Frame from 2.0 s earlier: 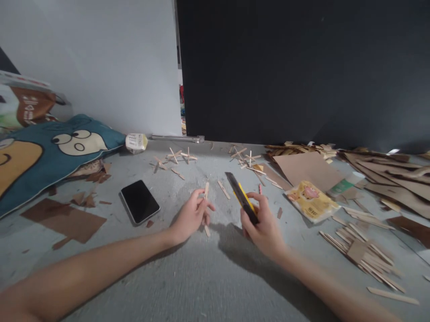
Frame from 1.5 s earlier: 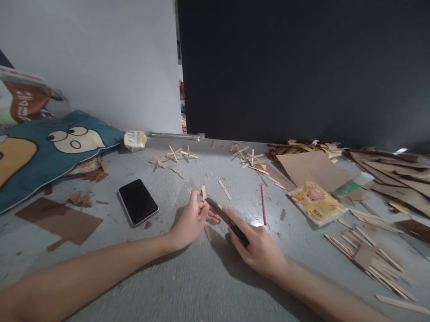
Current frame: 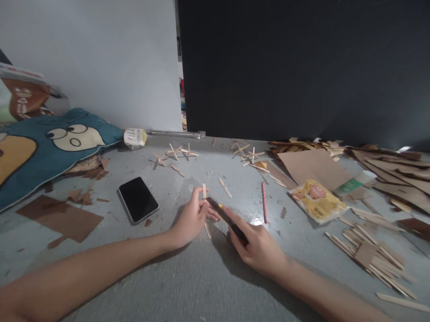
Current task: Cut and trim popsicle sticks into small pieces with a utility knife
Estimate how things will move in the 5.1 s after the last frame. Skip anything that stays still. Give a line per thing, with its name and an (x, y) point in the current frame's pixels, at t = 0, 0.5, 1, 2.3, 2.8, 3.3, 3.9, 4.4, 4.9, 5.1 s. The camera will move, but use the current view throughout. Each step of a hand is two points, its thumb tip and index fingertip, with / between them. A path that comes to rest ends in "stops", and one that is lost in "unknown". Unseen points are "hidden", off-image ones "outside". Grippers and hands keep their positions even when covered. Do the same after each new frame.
yellow and black utility knife: (228, 221) (229, 228) (228, 219) (256, 204) (264, 188) (240, 184) (240, 190) stops
wooden popsicle stick: (204, 193) (206, 196) (203, 194) (225, 226) (217, 210) stops
left hand: (253, 200)/(248, 194) (251, 203)/(251, 191) (252, 199)/(248, 191) (260, 226)/(263, 218) (265, 244)/(269, 218) (260, 239)/(269, 217) (260, 239)/(268, 218) (260, 239)/(269, 218) (259, 238)/(269, 217) (254, 235)/(261, 223)
right hand: (271, 230)/(259, 207) (271, 238)/(258, 211) (269, 226)/(260, 205) (292, 203)/(289, 198) (294, 177)/(289, 187) (263, 172)/(278, 192) (263, 179)/(276, 201) (262, 178)/(275, 199) (262, 179)/(274, 202) (265, 180)/(276, 202)

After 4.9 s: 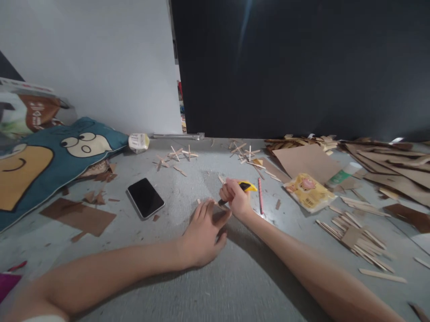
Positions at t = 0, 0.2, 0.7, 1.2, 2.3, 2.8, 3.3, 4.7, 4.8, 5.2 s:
yellow and black utility knife: (240, 189) (240, 189) (240, 188) (242, 187) (243, 190) (245, 190) (242, 197) (244, 230) (246, 231) (242, 233)
wooden popsicle stick: (222, 207) (222, 206) (219, 204) (219, 204) (219, 204) (222, 204) (211, 196) (214, 197) (215, 197) (211, 197)
left hand: (260, 231)/(269, 211) (256, 228)/(262, 217) (257, 232)/(259, 236) (258, 234)/(260, 235) (258, 234)/(260, 235) (259, 233)/(261, 236) (261, 201)/(254, 193) (259, 207)/(257, 197) (259, 208)/(257, 196) (258, 211)/(256, 197)
right hand: (260, 176)/(272, 196) (262, 177)/(274, 196) (263, 175)/(275, 194) (261, 175)/(274, 194) (262, 176)/(275, 195) (265, 177)/(276, 197) (272, 181)/(273, 200) (267, 213)/(256, 208) stops

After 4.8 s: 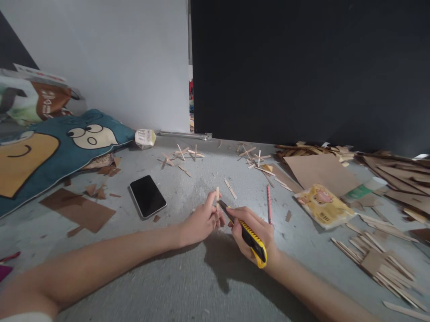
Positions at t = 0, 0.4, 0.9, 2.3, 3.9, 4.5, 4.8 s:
yellow and black utility knife: (249, 237) (245, 239) (240, 237) (238, 227) (222, 211) (219, 211) (222, 211)
wooden popsicle stick: (218, 197) (214, 197) (212, 197) hidden (212, 193) (207, 191) (214, 195)
right hand: (273, 220)/(262, 214) (270, 221)/(259, 216) (266, 221)/(256, 215) (263, 216)/(255, 213) (266, 218)/(263, 228) (265, 222)/(259, 228) (268, 221)/(263, 228)

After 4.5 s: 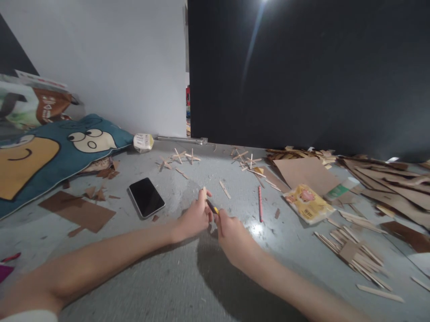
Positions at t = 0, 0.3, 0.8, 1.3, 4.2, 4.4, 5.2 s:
yellow and black utility knife: (216, 212) (220, 212) (218, 211) (217, 209) (214, 232) (213, 234) (226, 217)
wooden popsicle stick: (205, 193) (212, 197) (211, 196) (208, 192) (214, 200) (214, 201) (211, 198)
left hand: (248, 213)/(250, 200) (248, 219)/(253, 203) (247, 219)/(253, 202) (249, 207)/(251, 195) (250, 212)/(254, 188) (249, 214)/(256, 189) (252, 203)/(261, 188)
right hand: (261, 222)/(255, 227) (263, 220)/(258, 227) (261, 221)/(257, 227) (259, 218)/(254, 225) (241, 234)/(249, 218) (240, 238)/(249, 218) (261, 223)/(256, 210)

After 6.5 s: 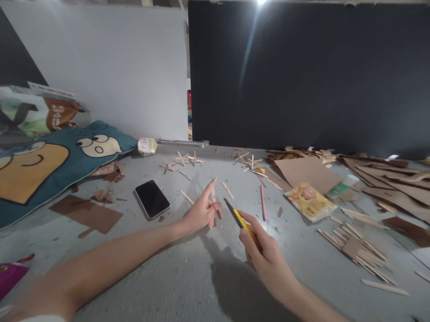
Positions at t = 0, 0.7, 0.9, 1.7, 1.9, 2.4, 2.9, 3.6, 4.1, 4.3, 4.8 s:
yellow and black utility knife: (243, 224) (260, 227) (259, 227) (256, 230) (258, 224) (240, 207) (241, 206) (236, 203) stops
wooden popsicle stick: (214, 193) (229, 207) (229, 207) (225, 206) (227, 211) (231, 219) (229, 222) (231, 228) (232, 225) (229, 221) (227, 220)
left hand: (261, 202)/(251, 179) (271, 229)/(281, 206) (271, 227)/(280, 203) (267, 216)/(267, 187) (265, 216)/(271, 192) (253, 215)/(264, 190) (252, 213)/(264, 192) (254, 217)/(269, 202) (252, 216)/(270, 199) (249, 217)/(270, 199) (247, 219)/(265, 196)
right hand: (278, 226)/(271, 214) (293, 223)/(287, 220) (293, 223)/(289, 220) (291, 225)/(285, 221) (287, 222)/(277, 220) (268, 216)/(257, 218) (261, 229)/(260, 221) (261, 222)/(264, 227) (266, 219)/(263, 223) (267, 219)/(263, 223) (268, 223)/(266, 228)

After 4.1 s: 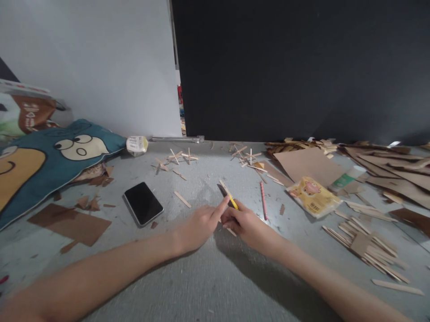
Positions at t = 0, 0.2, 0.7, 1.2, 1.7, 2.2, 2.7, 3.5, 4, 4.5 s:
yellow and black utility knife: (232, 203) (232, 203) (230, 203) (253, 191) (246, 197) (243, 196) (234, 199) (251, 196) (262, 190) (270, 193)
wooden popsicle stick: (228, 229) (225, 225) (223, 223) (216, 192) (219, 195) (226, 216) (226, 224) (223, 217) (225, 221) (230, 226)
left hand: (250, 218)/(268, 199) (247, 218)/(268, 199) (244, 221)/(263, 196) (253, 202)/(255, 193) (258, 201)/(256, 214) (265, 228)/(258, 236) (270, 239)/(258, 232) (268, 229)/(262, 218) (269, 230)/(262, 220) (267, 236)/(269, 220)
right hand: (265, 220)/(262, 225) (265, 220)/(262, 225) (267, 224)/(265, 229) (276, 195)/(278, 203) (269, 201)/(272, 212) (265, 204)/(269, 215) (267, 214)/(269, 224) (276, 202)/(280, 197) (288, 180)/(292, 186) (297, 173)/(302, 190)

